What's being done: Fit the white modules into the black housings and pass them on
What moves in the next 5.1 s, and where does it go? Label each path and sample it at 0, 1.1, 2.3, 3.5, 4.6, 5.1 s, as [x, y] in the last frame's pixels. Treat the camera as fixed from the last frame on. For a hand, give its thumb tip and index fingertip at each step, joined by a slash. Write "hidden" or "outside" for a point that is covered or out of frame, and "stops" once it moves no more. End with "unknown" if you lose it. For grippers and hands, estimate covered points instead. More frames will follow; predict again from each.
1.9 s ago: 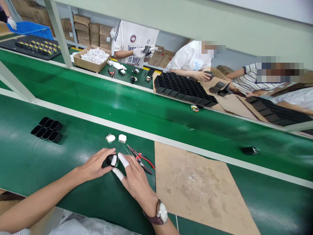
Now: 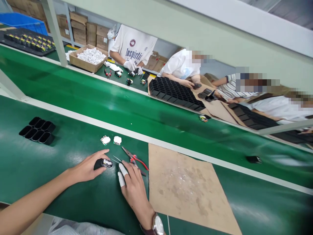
white module: [107, 163] [103, 164] [103, 164] [104, 168] [102, 163] [104, 164]
metal tweezers: [120, 163] [110, 166] [110, 164] [112, 167] [111, 165] [116, 167]
left hand: [104, 166]/[109, 150] [104, 167]/[110, 151] [104, 168]/[110, 151] [106, 178]/[112, 156] [101, 169]/[111, 153] [100, 167]/[111, 155]
right hand: [128, 175]/[120, 166] [122, 173]/[115, 174] [126, 172]/[118, 173] [126, 179]/[119, 180] [126, 176]/[120, 178] [119, 174]/[114, 165]

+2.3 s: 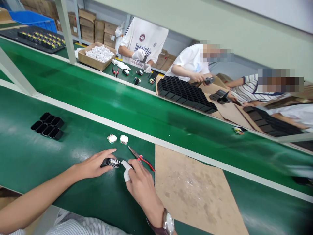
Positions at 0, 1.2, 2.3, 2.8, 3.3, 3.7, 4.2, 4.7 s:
black plastic housing: [109, 163] [113, 168] [109, 163] [113, 163] [111, 159] [114, 158] [120, 157] [132, 171]
white module: [113, 163] [114, 167] [113, 161] [115, 162] [115, 158] [118, 158] [121, 158] [126, 162]
metal tweezers: [122, 163] [122, 166] [123, 165] [127, 167] [131, 167] [133, 167] [126, 167] [127, 163]
left hand: [111, 166]/[117, 150] [113, 176]/[118, 155] [108, 167]/[119, 152] [107, 164]/[118, 154] [107, 165]/[116, 155] [107, 165]/[115, 155] [109, 165]/[117, 163] [110, 158]/[110, 156]
right hand: [133, 172]/[125, 172] [133, 179]/[125, 179] [133, 176]/[127, 177] [125, 173]/[121, 164] [117, 170]/[114, 160] [119, 170]/[117, 160] [135, 174]/[126, 167] [132, 168]/[127, 161]

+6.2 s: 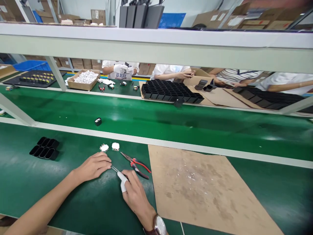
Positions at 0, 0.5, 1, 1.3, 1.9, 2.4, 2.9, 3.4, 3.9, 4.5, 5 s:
black plastic housing: [51, 154] [51, 154] [68, 151] [99, 161] [97, 168] [97, 167] [97, 167] [96, 168] [95, 173] [97, 172] [98, 172]
white module: [115, 146] [115, 146] [115, 146] [114, 148] [111, 173] [111, 174] [112, 171] [111, 170] [113, 170] [103, 173] [102, 171]
metal tweezers: [118, 172] [118, 166] [112, 171] [111, 169] [109, 165] [107, 162] stops
left hand: [109, 166]/[113, 167] [16, 138]/[18, 134] [68, 158]/[68, 160] [100, 168]/[99, 169] [99, 173]/[103, 158] [100, 173]/[104, 158] [100, 173]/[103, 157] [97, 173]/[102, 156] [98, 183]/[104, 165] [99, 174]/[105, 162] [100, 176]/[106, 164]
right hand: [129, 181]/[119, 175] [129, 179]/[122, 172] [126, 169]/[121, 160] [116, 153]/[112, 144] [110, 181]/[110, 162] [109, 178]/[106, 166] [114, 178]/[114, 162] [114, 174]/[112, 163] [117, 175]/[113, 163] [108, 179]/[106, 164] [106, 177]/[104, 160]

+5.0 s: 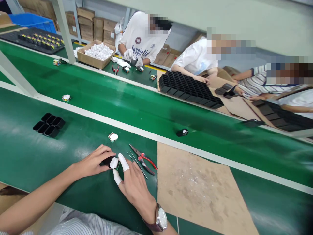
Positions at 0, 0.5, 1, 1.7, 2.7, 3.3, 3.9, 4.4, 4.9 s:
white module: [67, 98] [67, 98] [67, 98] [90, 105] [100, 131] stops
metal tweezers: [138, 166] [138, 166] [138, 166] [143, 167] [137, 173] [127, 164] [122, 162] stops
left hand: [110, 165]/[118, 155] [111, 165]/[117, 154] [110, 165]/[118, 153] [93, 107]/[91, 98] [115, 165]/[123, 153] [113, 164]/[120, 152] stops
right hand: [119, 169]/[120, 153] [118, 168]/[115, 161] [112, 167]/[112, 158] [137, 174]/[134, 165] [134, 175]/[129, 171] [133, 172]/[127, 172] [129, 168]/[125, 174] [130, 170]/[124, 172] [130, 168]/[123, 168]

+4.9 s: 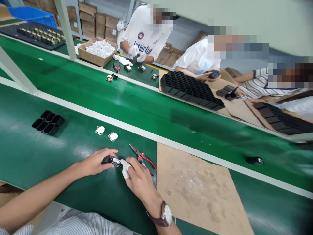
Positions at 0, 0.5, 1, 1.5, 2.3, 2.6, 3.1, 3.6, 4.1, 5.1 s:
metal tweezers: [123, 163] [124, 163] [122, 163] [127, 166] [127, 165] [127, 165] [126, 166] [128, 167] [129, 165] [123, 158]
left hand: [113, 165]/[118, 152] [112, 165]/[118, 152] [113, 165]/[118, 151] [112, 165]/[119, 156] [113, 166]/[119, 160] [113, 166]/[119, 160] [113, 166]/[119, 157] stops
right hand: [129, 168]/[123, 168] [132, 170]/[126, 170] [127, 169]/[123, 173] [137, 176]/[130, 177] [133, 172]/[128, 176] [133, 171]/[127, 174] [132, 173]/[127, 177] [135, 173]/[128, 171] [135, 171]/[129, 166] [121, 170]/[118, 160]

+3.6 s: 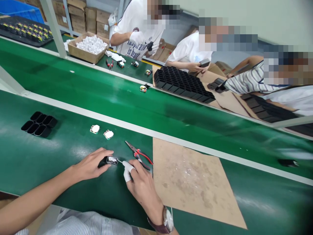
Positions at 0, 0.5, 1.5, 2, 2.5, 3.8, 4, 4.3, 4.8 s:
metal tweezers: [124, 164] [126, 162] [119, 157] [118, 156] [121, 159] [118, 166] [118, 167] [119, 166] [126, 156]
left hand: [108, 164]/[113, 153] [108, 164]/[113, 154] [108, 165]/[114, 154] [108, 165]/[114, 154] [107, 164]/[114, 153] [109, 162]/[115, 162] [108, 161]/[113, 161] [108, 161]/[111, 160] [108, 164]/[109, 162]
right hand: [131, 170]/[125, 168] [131, 167]/[125, 163] [117, 168]/[113, 158] [117, 167]/[111, 158] [118, 169]/[116, 160] [126, 174]/[118, 167] [127, 175]/[119, 168] [127, 174]/[119, 167] [136, 168]/[127, 164]

